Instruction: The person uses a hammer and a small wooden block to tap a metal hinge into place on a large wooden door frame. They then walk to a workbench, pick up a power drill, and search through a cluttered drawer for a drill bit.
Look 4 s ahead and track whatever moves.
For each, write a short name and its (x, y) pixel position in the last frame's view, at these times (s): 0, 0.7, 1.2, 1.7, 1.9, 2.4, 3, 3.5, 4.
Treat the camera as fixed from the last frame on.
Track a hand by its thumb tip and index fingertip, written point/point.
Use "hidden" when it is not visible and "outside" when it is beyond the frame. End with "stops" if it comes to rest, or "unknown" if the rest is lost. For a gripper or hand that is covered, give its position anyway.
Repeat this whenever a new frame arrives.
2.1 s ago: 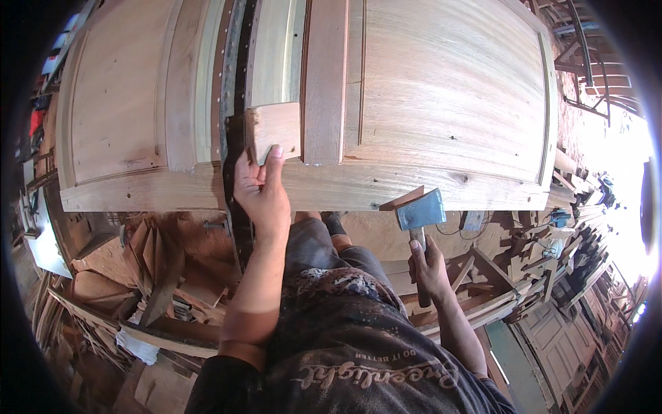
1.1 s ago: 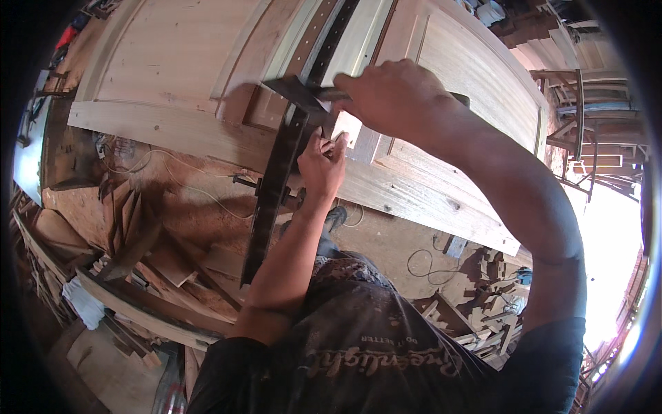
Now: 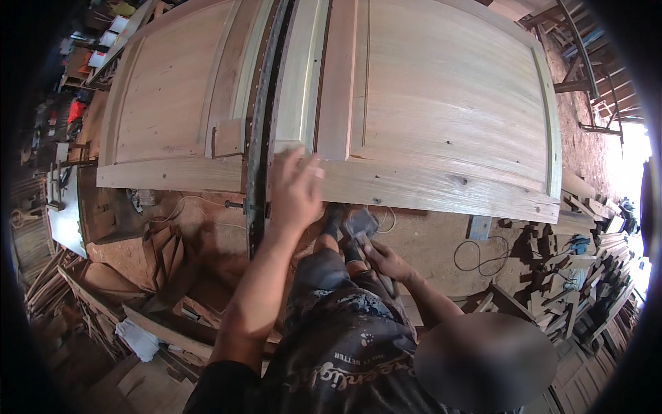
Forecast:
hatchet with wooden handle: (366, 238) (354, 237) (358, 237) (362, 227) (388, 260) (378, 164) (349, 171) (425, 224) (530, 243)
left hand: (315, 169)/(306, 148) (338, 184)/(329, 163) (339, 182)/(330, 161) (341, 204)/(333, 190) (335, 217)/(340, 213) (315, 176)/(332, 167) (316, 177)/(331, 170) (384, 236)/(373, 241) (467, 199)/(470, 166)
right hand: (367, 247)/(363, 252) (342, 190)/(333, 205) (347, 185)/(338, 201) (362, 222)/(359, 235) (389, 272)/(395, 269) (381, 190)/(390, 166) (360, 197)/(364, 171) (417, 241)/(428, 237) (532, 242)/(522, 247)

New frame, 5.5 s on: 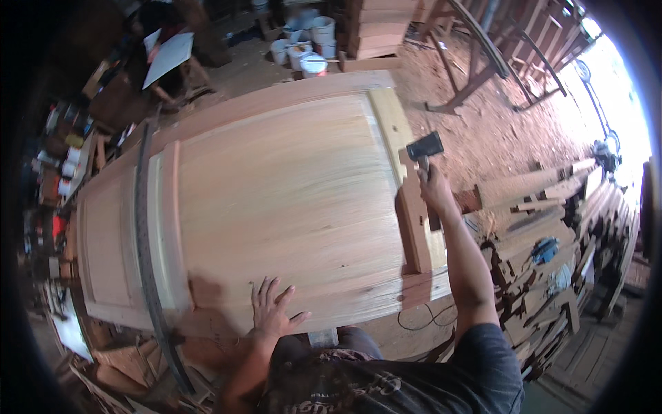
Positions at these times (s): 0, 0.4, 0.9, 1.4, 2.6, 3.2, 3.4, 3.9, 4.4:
hatchet with wooden handle: (425, 166) (339, 231) (321, 271) (331, 275) (337, 281) (337, 269) (340, 267) (342, 251) (323, 253)
left hand: (308, 314)/(292, 289) (306, 308)/(292, 288) (199, 271)/(189, 255) (194, 270)/(186, 251) (154, 142)/(153, 140) (139, 186)/(138, 183) (119, 257)/(121, 253) (154, 313)/(147, 305) (156, 305)/(154, 300)
right hand: (417, 171)/(424, 169) (343, 247)/(348, 231) (314, 287)/(327, 280) (321, 287)/(335, 282) (327, 294)/(336, 286) (328, 286)/(342, 274) (329, 282)/(346, 269) (333, 267)/(346, 255) (305, 264)/(328, 256)

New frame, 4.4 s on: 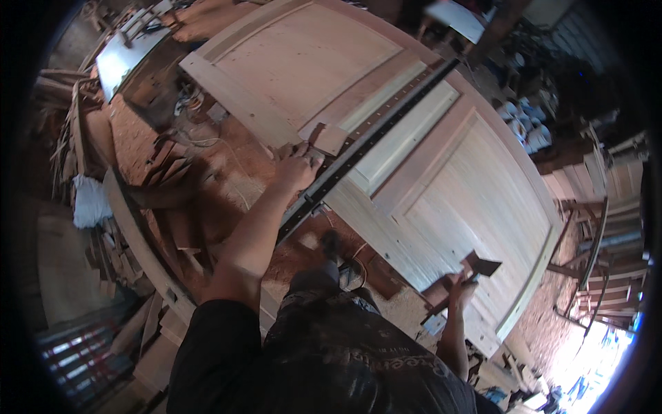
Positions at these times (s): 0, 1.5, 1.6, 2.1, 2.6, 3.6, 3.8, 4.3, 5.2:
hatchet with wooden handle: (476, 273) (288, 123) (292, 124) (311, 134) (287, 100) (274, 72) (273, 69) (273, 74) (264, 89)
left hand: (315, 159)/(306, 149) (210, 254)/(208, 257) (209, 239)/(206, 241) (210, 178)/(207, 184) (181, 135)/(178, 145) (179, 76)/(179, 78) (191, 56)/(193, 58) (217, 45)/(216, 47) (281, 5)/(279, 6)
right hand: (462, 268)/(470, 276) (278, 132)/(294, 128) (280, 134)/(300, 129) (299, 146)/(315, 141) (276, 105)/(283, 110) (268, 72)/(274, 75) (265, 69)/(272, 72) (265, 71)/(275, 79) (263, 84)/(256, 95)

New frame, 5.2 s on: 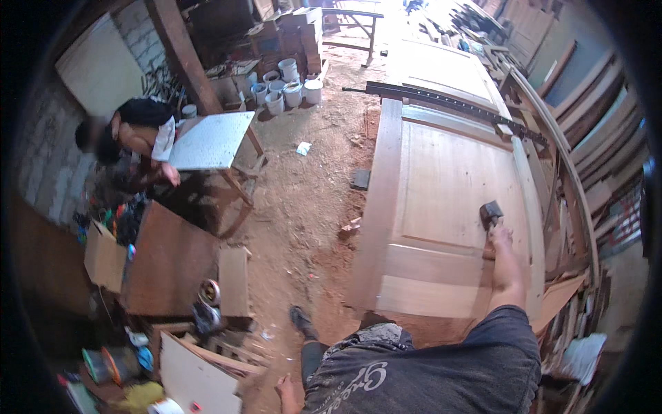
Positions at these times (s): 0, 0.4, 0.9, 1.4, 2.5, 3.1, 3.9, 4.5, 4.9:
hatchet with wooden handle: (493, 219) (462, 215) (448, 214) (447, 216) (444, 239) (442, 224) (345, 140) (355, 157) (346, 142)
left hand: (291, 373)/(292, 376) (222, 322)/(223, 328) (276, 209)/(279, 216) (380, 126)/(389, 132) (387, 79)/(403, 90) (372, 117)/(371, 123) (373, 118)/(369, 122) (391, 123)/(403, 121) (391, 124)/(403, 122)
right hand: (492, 224)/(500, 222) (456, 220)/(467, 224) (442, 222)/(458, 225) (440, 229)/(458, 229) (433, 243)/(446, 255) (433, 229)/(443, 241) (339, 142)/(341, 152) (388, 172)/(380, 168) (347, 146)/(343, 154)

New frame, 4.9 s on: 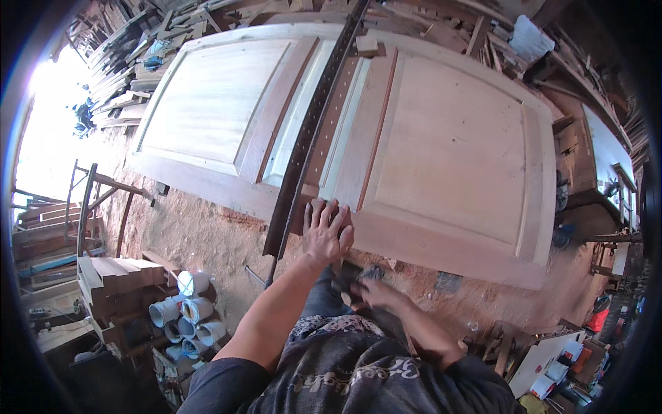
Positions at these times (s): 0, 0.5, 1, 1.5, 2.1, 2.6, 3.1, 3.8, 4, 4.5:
hatchet with wooden handle: (354, 290) (421, 213) stops
long metal bar clamp: (316, 114) (316, 114) (299, 120) (302, 121) (299, 111) (296, 115) (287, 114) (284, 112) (279, 114) (268, 103)
left hand: (349, 229)/(345, 207) (339, 233)/(339, 216) (286, 246)/(280, 244) (300, 249)/(297, 244) (286, 278)/(291, 260) (287, 266)/(287, 261) (296, 266)/(295, 258) stops
right hand: (355, 286)/(359, 289) (401, 219)/(414, 211) (296, 294)/(311, 277) (270, 285)/(281, 287) (271, 283)/(262, 275) (259, 287)/(246, 280) (242, 276)/(251, 284) (253, 284)/(250, 281) (253, 293)/(248, 287) (289, 303)/(276, 298)

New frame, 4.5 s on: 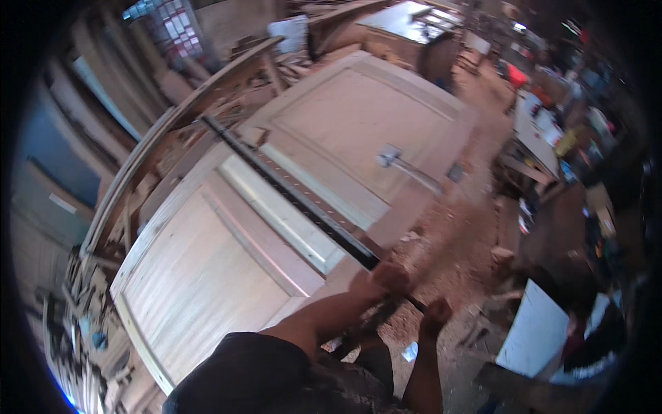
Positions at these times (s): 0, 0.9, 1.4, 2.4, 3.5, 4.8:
long metal bar clamp: (293, 197) (310, 194) (297, 208) (410, 59) hidden hidden
left hand: (406, 285)/(398, 285) (403, 281)/(392, 279) (396, 288)/(383, 284) (496, 111)/(486, 114) (480, 67)/(476, 69) (503, 53)/(501, 53)
right hand: (440, 295)/(431, 309) (450, 326)/(452, 329) (476, 285)/(475, 292) (514, 201)/(514, 205) (522, 29)/(518, 27) (508, 62)/(508, 64)

